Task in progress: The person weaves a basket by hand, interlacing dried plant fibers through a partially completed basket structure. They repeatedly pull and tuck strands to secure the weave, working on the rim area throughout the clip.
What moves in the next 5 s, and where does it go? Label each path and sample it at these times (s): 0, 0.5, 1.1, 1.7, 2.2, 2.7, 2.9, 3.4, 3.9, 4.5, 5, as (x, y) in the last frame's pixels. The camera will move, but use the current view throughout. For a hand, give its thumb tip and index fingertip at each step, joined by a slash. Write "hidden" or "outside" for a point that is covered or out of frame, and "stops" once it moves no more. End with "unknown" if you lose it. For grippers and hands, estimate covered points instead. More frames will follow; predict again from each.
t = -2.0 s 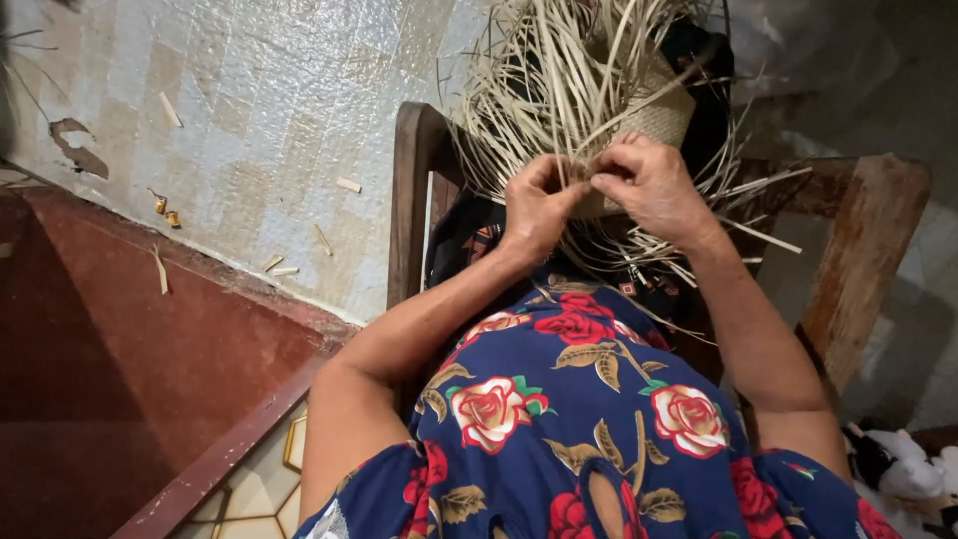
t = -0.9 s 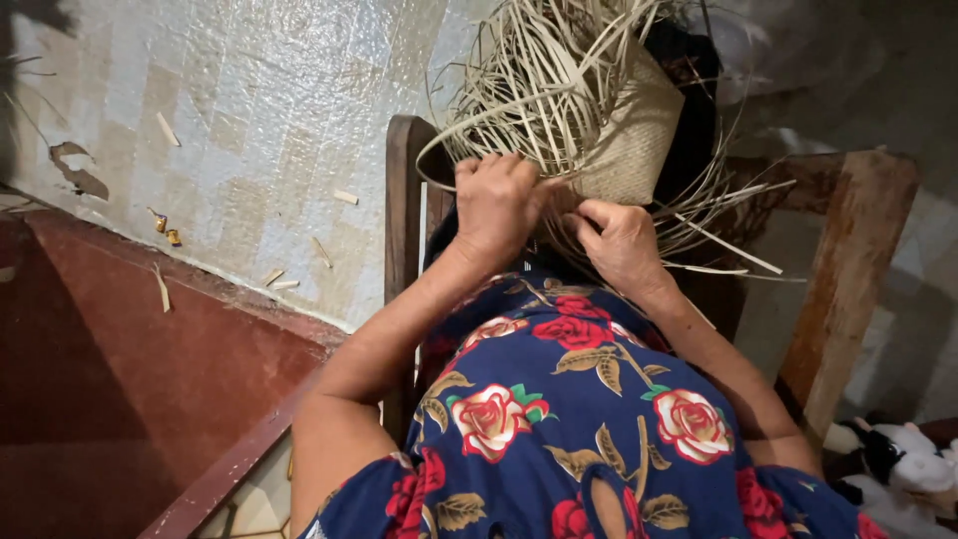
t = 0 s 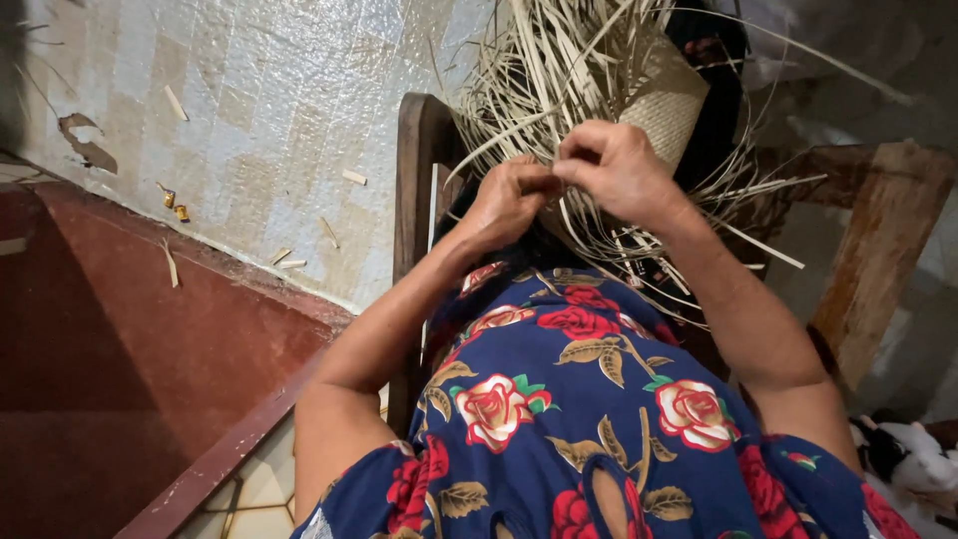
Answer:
left hand: (546, 199)/(561, 195) (569, 188)/(573, 185) (578, 198)/(580, 192) (581, 206)/(578, 209) (584, 193)/(577, 197) (589, 206)/(575, 206) (581, 204)/(576, 206) (590, 197)/(589, 196) (596, 203)/(589, 204) (595, 190)/(594, 194) (598, 201)/(592, 200)
right hand: (556, 174)/(560, 166) (568, 176)/(571, 170) (586, 223)/(581, 220) (587, 189)/(582, 166) (599, 218)/(592, 224) (609, 187)/(596, 168) (584, 194)/(580, 172) (599, 217)/(610, 238) (609, 181)/(610, 181) (614, 213)/(617, 216) (612, 220)/(621, 219)

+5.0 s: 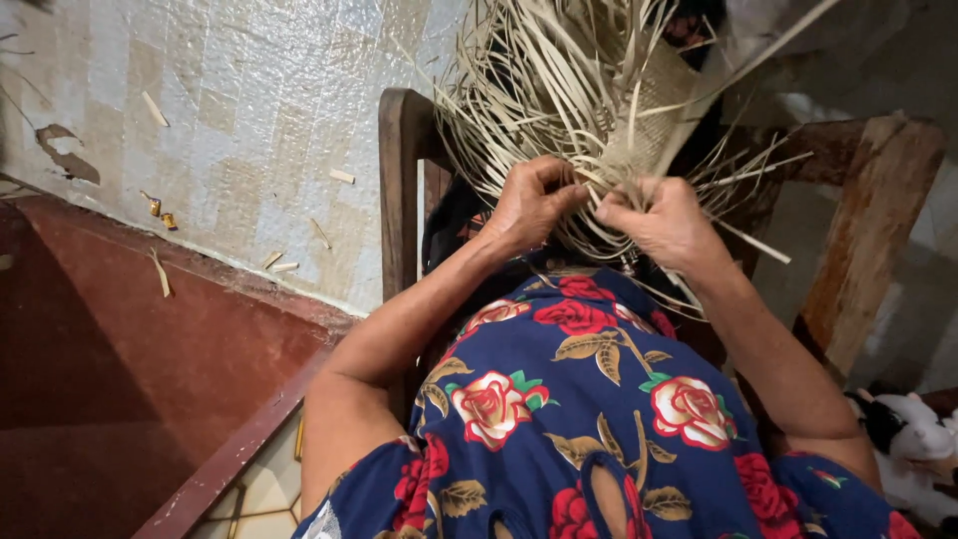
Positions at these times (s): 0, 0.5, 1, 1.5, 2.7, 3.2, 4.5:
left hand: (585, 190)/(578, 190) (577, 191)/(575, 197) (594, 180)/(576, 190) (584, 178)/(589, 163) (585, 171)/(571, 168) (588, 170)/(570, 179) (552, 167)/(536, 168)
right hand: (599, 209)/(609, 207) (588, 183)/(594, 173) (671, 179)/(787, 124) (613, 253)/(616, 249) (604, 184)/(597, 179) (584, 161)/(578, 152) (564, 203)/(568, 204)

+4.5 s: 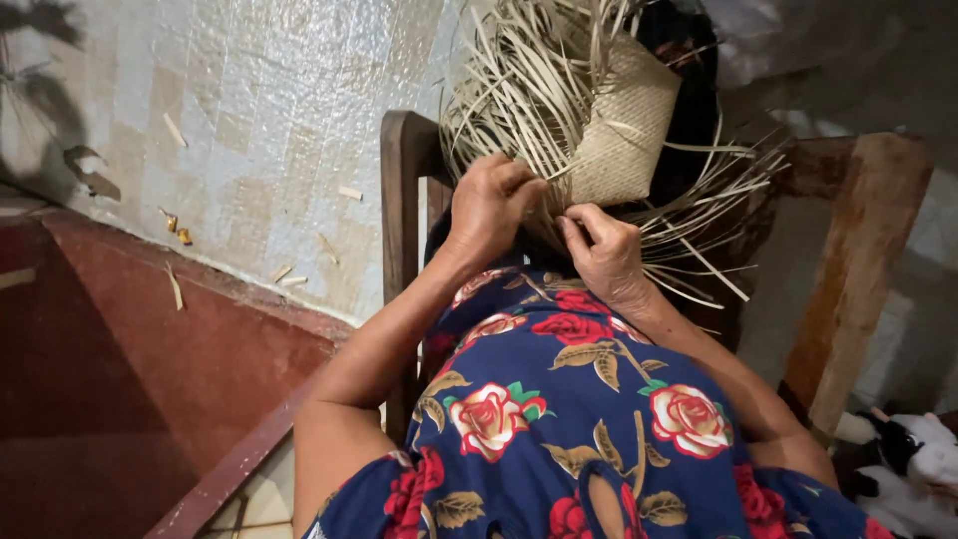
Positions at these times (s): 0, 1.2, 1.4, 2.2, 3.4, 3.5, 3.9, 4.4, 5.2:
left hand: (546, 184)/(531, 185) (540, 211)/(542, 204) (540, 206)/(543, 197) (553, 202)/(554, 200) (552, 195)/(551, 197) (557, 191)/(559, 194) (557, 196)/(554, 197) (558, 209)/(548, 214) (572, 197)/(559, 206)
right hand: (560, 218)/(564, 220) (523, 194)/(524, 183) (526, 184)/(531, 178) (556, 222)/(560, 221) (555, 222)/(555, 215) (551, 239)/(553, 228) (576, 233)/(577, 226) (575, 177)/(563, 153) (590, 229)/(595, 235)

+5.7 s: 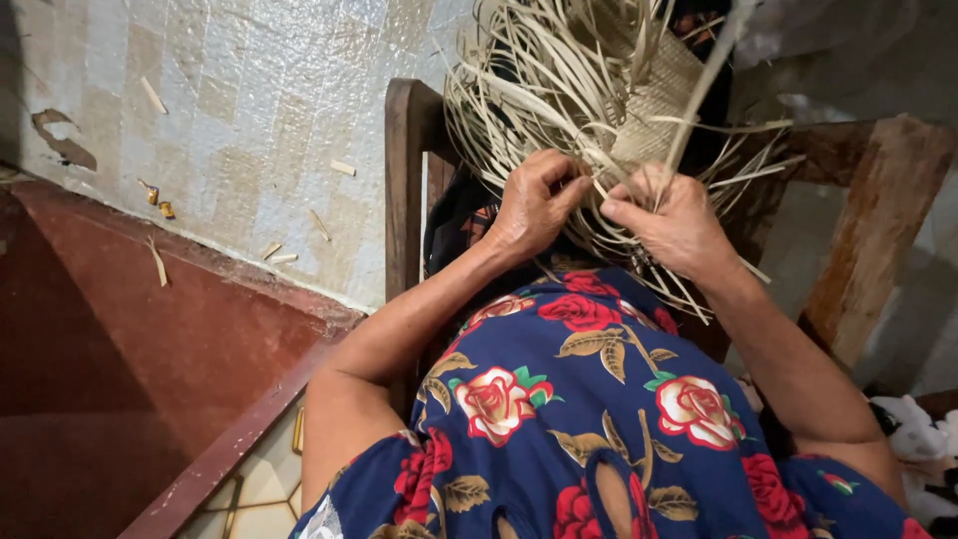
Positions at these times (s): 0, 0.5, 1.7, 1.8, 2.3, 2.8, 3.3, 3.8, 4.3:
left hand: (594, 179)/(578, 185) (580, 187)/(576, 192) (605, 185)/(597, 182) (603, 180)/(597, 179) (592, 173)/(587, 175) (607, 178)/(594, 173) (540, 103)/(569, 98) (609, 171)/(576, 182) (612, 169)/(600, 161)
right hand: (606, 206)/(613, 193) (591, 163)/(584, 147) (596, 168)/(592, 165) (602, 163)/(595, 155) (607, 198)/(615, 191) (564, 277)/(577, 283) (633, 258)/(625, 254) (614, 237)/(617, 250) (639, 214)/(634, 210)

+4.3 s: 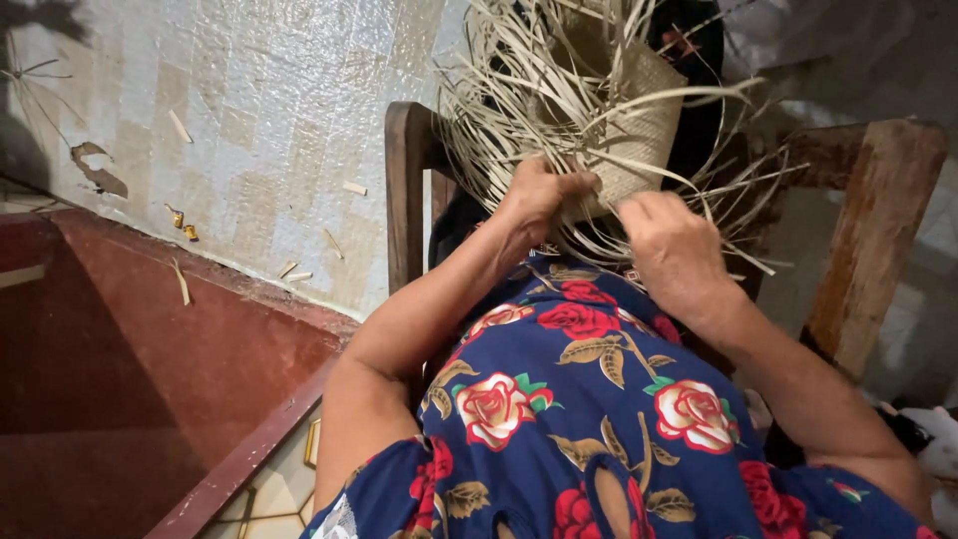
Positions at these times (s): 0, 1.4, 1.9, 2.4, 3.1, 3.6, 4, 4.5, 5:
left hand: (605, 180)/(594, 172) (575, 201)/(558, 226) (566, 168)/(546, 179) (543, 190)/(538, 186) (545, 203)/(551, 198) (552, 193)/(553, 195) (561, 189)/(561, 189) (566, 195)/(567, 193) (567, 196)/(559, 199)
right hand: (632, 223)/(627, 219) (581, 208)/(605, 222) (576, 208)/(582, 216) (572, 215)/(583, 231) (536, 185)/(539, 170) (536, 169)/(538, 165) (547, 227)/(551, 222) (581, 218)/(585, 215) (566, 181)/(556, 168)

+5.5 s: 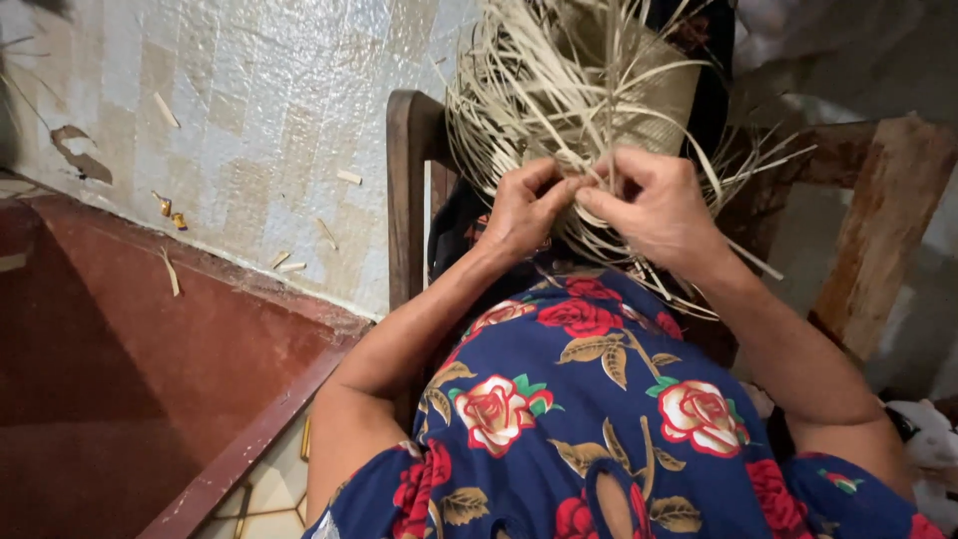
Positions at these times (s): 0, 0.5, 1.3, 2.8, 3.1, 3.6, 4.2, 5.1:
left hand: (578, 179)/(570, 191) (597, 200)/(577, 199) (586, 186)/(583, 189) (599, 192)/(591, 193) (597, 185)/(594, 188) (591, 182)/(589, 184) (596, 175)/(578, 196) (506, 85)/(506, 112)
right hand: (580, 199)/(588, 192) (598, 194)/(600, 197) (614, 210)/(616, 237) (611, 203)/(622, 217) (604, 170)/(615, 170) (586, 163)/(597, 153) (646, 247)/(675, 222) (633, 251)/(624, 262)

